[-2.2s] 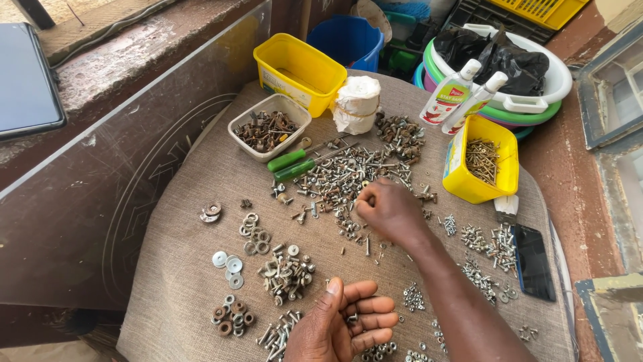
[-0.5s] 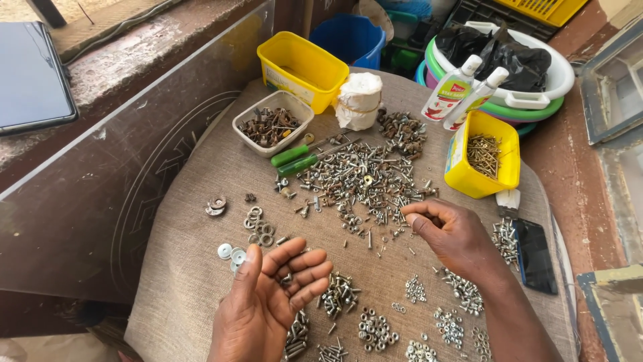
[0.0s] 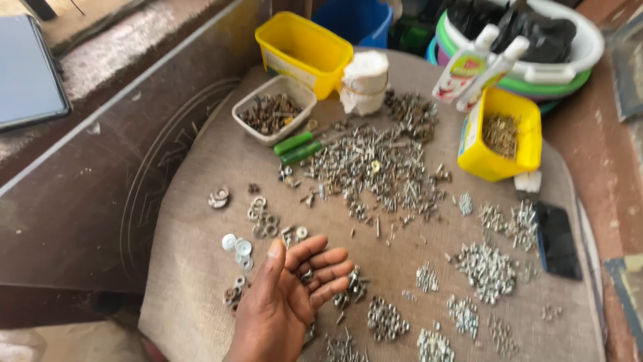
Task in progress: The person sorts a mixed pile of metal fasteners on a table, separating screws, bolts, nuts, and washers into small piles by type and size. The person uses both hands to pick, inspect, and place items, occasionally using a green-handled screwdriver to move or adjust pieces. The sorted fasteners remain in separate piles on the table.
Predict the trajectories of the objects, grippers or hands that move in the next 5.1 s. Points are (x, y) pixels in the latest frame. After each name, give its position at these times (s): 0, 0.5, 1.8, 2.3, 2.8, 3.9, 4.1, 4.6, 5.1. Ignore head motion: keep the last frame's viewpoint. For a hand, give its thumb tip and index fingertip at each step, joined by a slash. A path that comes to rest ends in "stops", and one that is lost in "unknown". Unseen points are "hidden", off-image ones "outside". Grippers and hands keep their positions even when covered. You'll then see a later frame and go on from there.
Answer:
small handful of dark metal fasteners: (306, 276) (318, 281) (301, 279) (229, 244) (235, 251) (281, 279) (281, 280) (279, 283) (284, 290)
wide-headed silver screw: hidden hidden (380, 176) (328, 230) hidden hidden hidden hidden hidden
left hand: (272, 240)/(325, 239) (285, 247)/(340, 247) (268, 248)/(323, 246) (177, 220)/(243, 203) (184, 229)/(250, 213) (246, 250)/(303, 242) (247, 252)/(303, 244) (244, 254)/(301, 247) (251, 261)/(306, 253)

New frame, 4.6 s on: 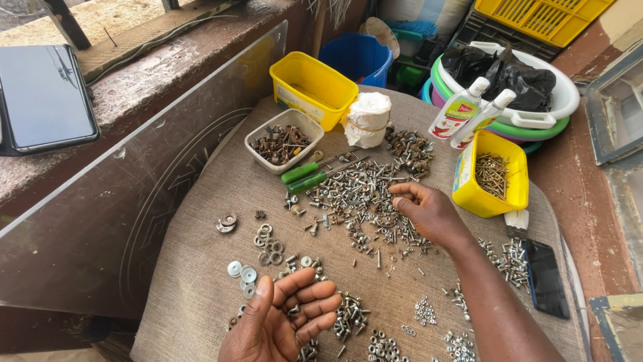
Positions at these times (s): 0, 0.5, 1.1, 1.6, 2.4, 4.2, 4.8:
small handful of dark metal fasteners: (293, 311) (298, 318) (289, 324) (297, 330) (298, 329) hidden hidden
small silver screw: hidden hidden (485, 209) (501, 225) (500, 236) hidden hidden
left hand: (262, 279)/(315, 275) (269, 286)/(319, 282) (266, 294)/(311, 289) (279, 303)/(317, 295) (287, 303)/(321, 293) unknown
right hand: (395, 201)/(389, 193) (370, 205)/(364, 199) (482, 217)/(485, 209) (507, 232)/(504, 223) (508, 241)/(499, 229) (505, 233)/(500, 226) (504, 236)/(501, 227)

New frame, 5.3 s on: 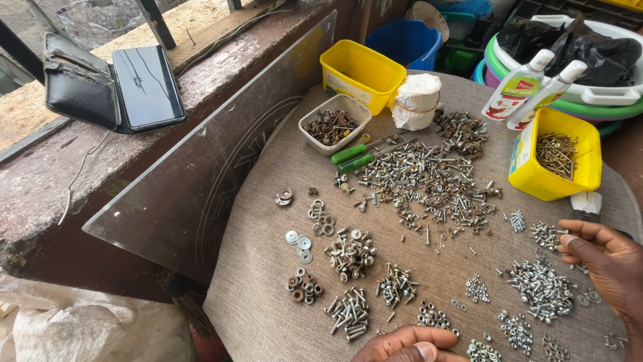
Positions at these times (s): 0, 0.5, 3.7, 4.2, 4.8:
right hand: (565, 239)/(562, 223) (570, 240)/(559, 225) (460, 228)/(445, 205) (458, 231)/(448, 218) (443, 232)/(440, 218)

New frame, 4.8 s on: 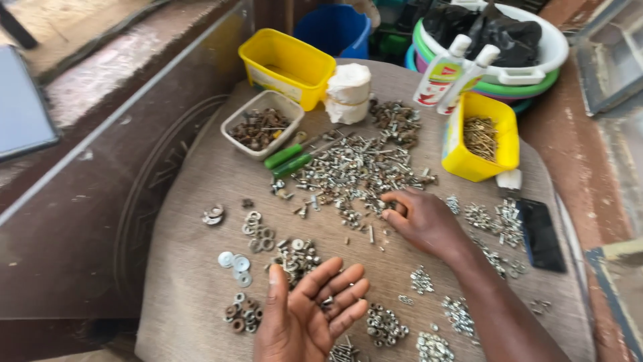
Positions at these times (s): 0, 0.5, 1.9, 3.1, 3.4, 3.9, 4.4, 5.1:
small silver screw: hidden hidden hidden hidden hidden (360, 195) (369, 209) hidden
left hand: (272, 270)/(342, 263) (285, 271)/(347, 261) (345, 306)/(369, 294) (333, 286)/(356, 282) (224, 163)/(240, 156) (210, 138)/(210, 134) (213, 144)/(216, 142) (221, 140)/(211, 147)
right hand: (385, 214)/(382, 201) (339, 307)/(332, 288) (439, 207)/(433, 194) (445, 243)/(438, 238) (349, 205)/(345, 196) (369, 193)/(360, 192) (378, 210)/(373, 212) (494, 200)/(491, 200)

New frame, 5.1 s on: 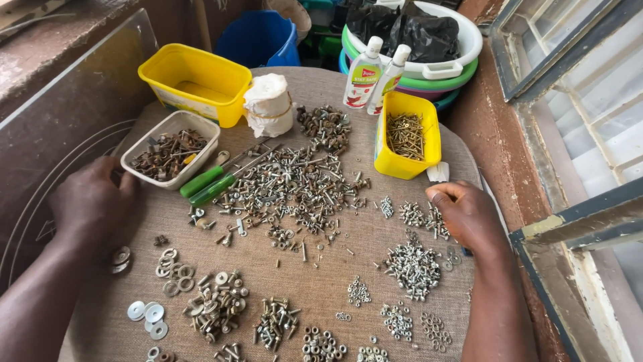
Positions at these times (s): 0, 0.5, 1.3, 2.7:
left hand: (133, 166)/(126, 174) (143, 176)/(133, 173) (139, 178)/(140, 168) (142, 178)/(142, 168)
right hand: (429, 193)/(428, 192) (340, 215)/(331, 212) (296, 215)/(287, 211) (312, 228)/(304, 222)

